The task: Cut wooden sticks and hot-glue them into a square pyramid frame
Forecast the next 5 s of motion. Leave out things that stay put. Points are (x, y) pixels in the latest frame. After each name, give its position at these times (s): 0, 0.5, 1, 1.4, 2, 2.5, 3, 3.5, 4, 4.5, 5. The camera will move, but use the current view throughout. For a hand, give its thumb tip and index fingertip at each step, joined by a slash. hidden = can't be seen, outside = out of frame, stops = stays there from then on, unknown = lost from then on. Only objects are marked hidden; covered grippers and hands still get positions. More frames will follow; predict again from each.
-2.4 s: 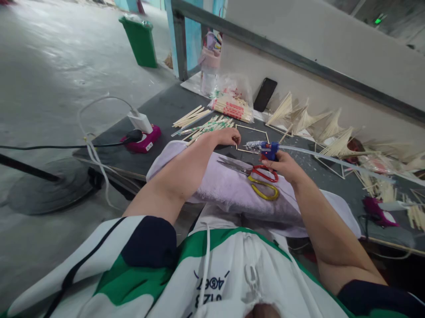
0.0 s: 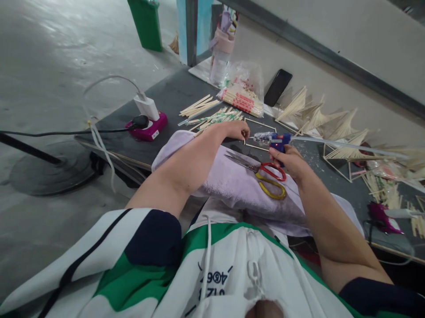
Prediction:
blue hot glue gun: (278, 140) (333, 149) (310, 162) (312, 165) stops
right hand: (266, 149)/(271, 155) (327, 151)/(317, 158) (306, 158)/(319, 165) (258, 149)/(256, 147) stops

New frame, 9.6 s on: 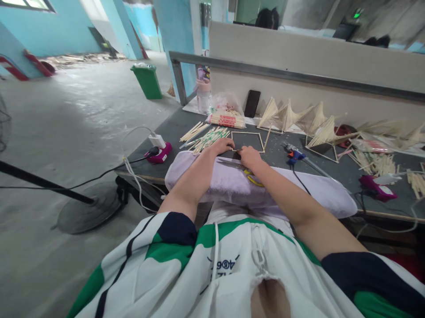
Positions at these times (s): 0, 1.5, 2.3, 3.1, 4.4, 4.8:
right hand: (242, 155)/(238, 155) (263, 153)/(261, 151) (263, 155)/(262, 156) (237, 152)/(234, 152) stops

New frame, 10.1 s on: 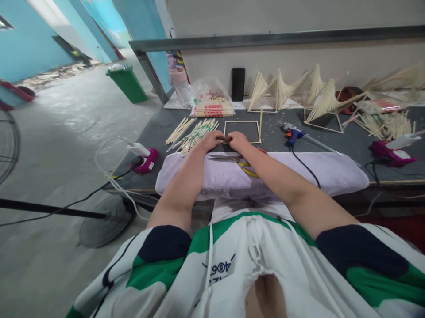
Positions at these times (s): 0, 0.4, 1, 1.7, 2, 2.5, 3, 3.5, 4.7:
right hand: (230, 143)/(225, 142) (229, 143)/(226, 143) (229, 143)/(225, 143) (259, 132)/(253, 132) (274, 139)/(269, 138) (271, 141)/(265, 141) (270, 141)/(264, 141) (263, 144)/(261, 142) (264, 143)/(262, 144)

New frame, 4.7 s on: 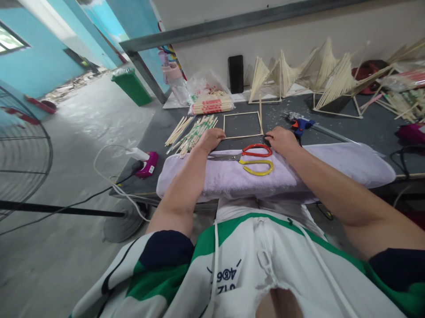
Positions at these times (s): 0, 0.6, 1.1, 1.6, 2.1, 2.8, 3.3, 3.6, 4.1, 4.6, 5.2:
square wooden stick frame: (242, 125) (242, 125) (241, 124) (241, 124) (241, 124) (241, 124) (241, 124) (240, 126) (237, 127) (233, 128) (234, 128)
left hand: (222, 138)/(226, 141) (223, 139)/(227, 141) (220, 136)/(224, 135) (218, 135)/(225, 133) (217, 134)/(220, 131) (222, 138)/(223, 140) (219, 124)/(220, 127) (237, 116)/(242, 117) unknown
right hand: (267, 137)/(265, 137) (267, 137)/(265, 137) (269, 136)/(265, 134) (269, 135)/(265, 133) (269, 135)/(263, 132) (269, 136)/(262, 131) (271, 132)/(263, 127) (271, 132)/(263, 127) (270, 132)/(261, 129) stops

